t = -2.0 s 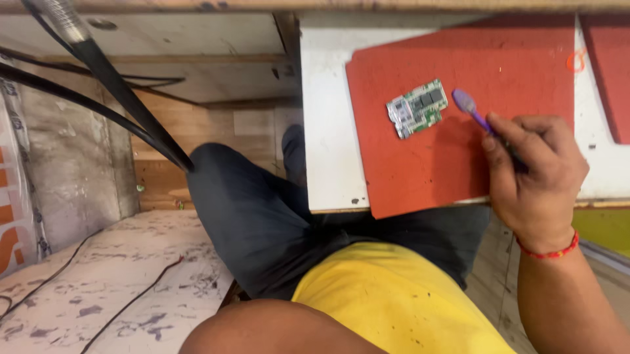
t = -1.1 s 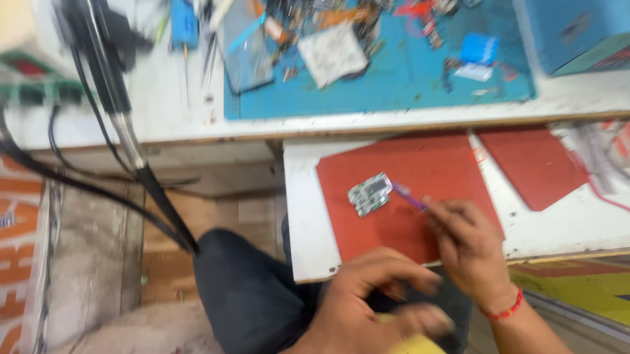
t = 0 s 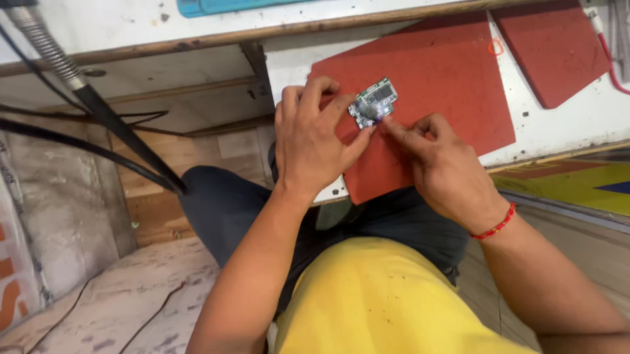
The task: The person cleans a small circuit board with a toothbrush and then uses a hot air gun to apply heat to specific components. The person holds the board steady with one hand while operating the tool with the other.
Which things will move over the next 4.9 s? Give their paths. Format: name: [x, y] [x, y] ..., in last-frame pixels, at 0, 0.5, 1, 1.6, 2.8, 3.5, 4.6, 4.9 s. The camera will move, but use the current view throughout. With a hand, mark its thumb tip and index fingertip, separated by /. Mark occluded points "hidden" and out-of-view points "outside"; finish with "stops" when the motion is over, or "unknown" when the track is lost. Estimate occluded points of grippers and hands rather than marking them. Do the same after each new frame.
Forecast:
purple toothbrush: [380, 116] [387, 98] [392, 119] [388, 104] [390, 93] [389, 90] [399, 100] [378, 109]
left hand: [363, 147]/[351, 114] [365, 137]/[348, 108] [371, 138]/[349, 110] [370, 139]/[350, 113] [365, 132]/[346, 103] [366, 132]/[347, 103] [369, 130]/[348, 103] [363, 132]/[344, 105]
right hand: [419, 160]/[390, 126] [414, 146]/[384, 113] [430, 155]/[399, 113] [419, 149]/[389, 114] [417, 136]/[389, 99] [419, 135]/[389, 98] [432, 138]/[409, 98] [413, 139]/[385, 103]

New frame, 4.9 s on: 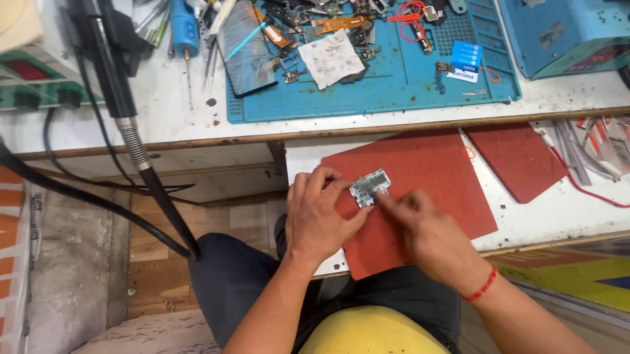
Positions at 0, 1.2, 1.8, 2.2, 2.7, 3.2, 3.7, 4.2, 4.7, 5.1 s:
purple toothbrush: [377, 193] [376, 198] [376, 202] [390, 185] [371, 196] [380, 199] [377, 191] [375, 197] [390, 190] [375, 192]
right hand: [409, 222]/[384, 188] [412, 225]/[382, 192] [417, 222]/[386, 192] [424, 219]/[395, 182] [412, 219]/[381, 186] [416, 231]/[382, 194] [415, 217]/[389, 184] [409, 220]/[384, 190] [414, 224]/[387, 193] [406, 219]/[382, 189]

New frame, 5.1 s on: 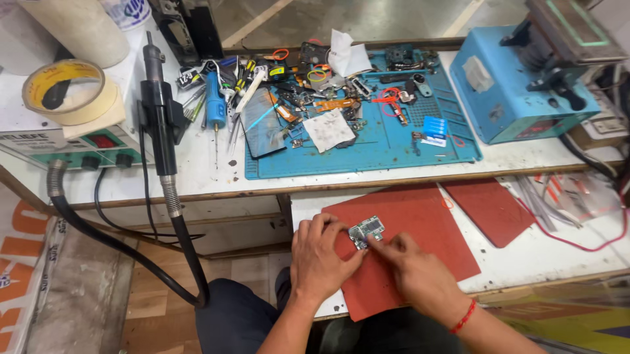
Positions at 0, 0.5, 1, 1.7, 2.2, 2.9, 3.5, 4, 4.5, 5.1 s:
purple toothbrush: [365, 237] [376, 220] [377, 225] [378, 229] [375, 233] [364, 232] [364, 228] [353, 240] [360, 244] [362, 239]
left hand: [361, 253]/[345, 229] [360, 252]/[343, 222] [358, 252]/[343, 228] [359, 250]/[342, 229] [360, 251]/[341, 229] [358, 249]/[343, 228] [358, 248]/[341, 226] [355, 250]/[339, 218] [356, 249]/[341, 226] [357, 247]/[342, 225]
right hand: [395, 261]/[371, 234] [399, 251]/[375, 222] [402, 262]/[380, 227] [405, 263]/[386, 225] [400, 259]/[380, 229] [394, 257]/[373, 227] [390, 250]/[373, 221] [387, 265]/[362, 231] [393, 266]/[367, 233] [394, 262]/[367, 235]

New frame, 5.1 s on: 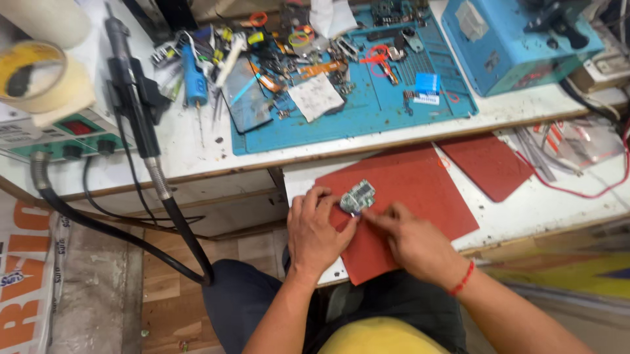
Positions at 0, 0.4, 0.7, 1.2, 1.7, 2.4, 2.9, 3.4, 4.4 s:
purple toothbrush: [358, 213] [370, 199] [359, 202] [363, 201] [366, 191] [359, 193] [357, 208] [364, 202] [363, 194]
left hand: [353, 221]/[337, 201] [354, 224]/[337, 204] [350, 225]/[335, 204] [400, 299]/[381, 261] [331, 249]/[314, 234] [357, 218]/[340, 193] [356, 222]/[336, 198] [354, 224]/[336, 203] [351, 224]/[334, 201]
right hand: [390, 234]/[363, 210] [389, 221]/[373, 197] [384, 222]/[367, 203] [380, 219]/[368, 201] [384, 210]/[370, 194] [386, 213]/[367, 192] [390, 226]/[365, 200] [390, 228]/[365, 202] [390, 226]/[366, 197]

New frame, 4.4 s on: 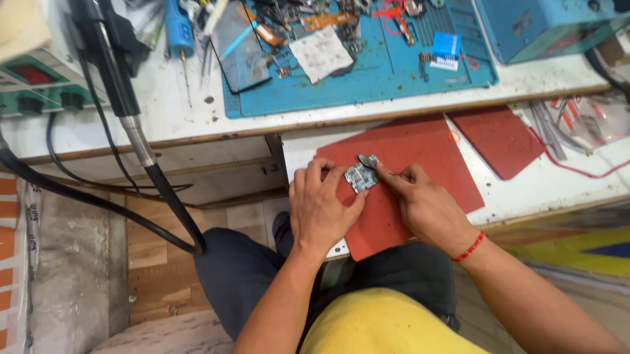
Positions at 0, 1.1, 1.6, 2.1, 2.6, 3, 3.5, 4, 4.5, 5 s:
purple toothbrush: [376, 166] [359, 177] [379, 166] [371, 173] [362, 190] [374, 191] [375, 170] [379, 163] [358, 175] [369, 183]
right hand: [403, 200]/[379, 169] [398, 205]/[369, 178] [405, 200]/[380, 171] [405, 196]/[379, 164] [403, 207]/[373, 180] [412, 209]/[379, 180] [402, 205]/[376, 173] [406, 199]/[383, 169] [398, 204]/[366, 176] [407, 202]/[378, 173]

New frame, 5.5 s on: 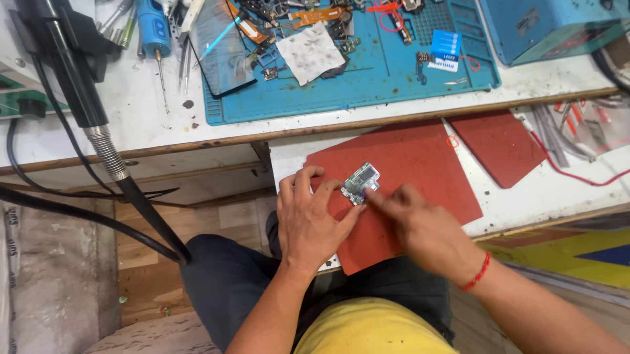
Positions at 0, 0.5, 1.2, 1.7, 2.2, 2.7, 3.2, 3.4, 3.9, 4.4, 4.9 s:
purple toothbrush: [364, 193] [374, 172] [379, 173] [365, 187] [354, 186] [364, 185] [370, 178] [362, 188] [361, 192] [357, 196] [355, 201]
left hand: [359, 212]/[339, 189] [360, 211]/[339, 188] [357, 208]/[338, 185] [331, 211]/[314, 189] unknown
right hand: [399, 214]/[372, 184] [407, 208]/[379, 175] [411, 212]/[385, 179] [395, 225]/[366, 192] [384, 221]/[355, 191] [393, 222]/[365, 188] [395, 208]/[369, 178] [395, 209]/[367, 179] [393, 213]/[365, 185] [397, 220]/[366, 188] [397, 223]/[365, 194]

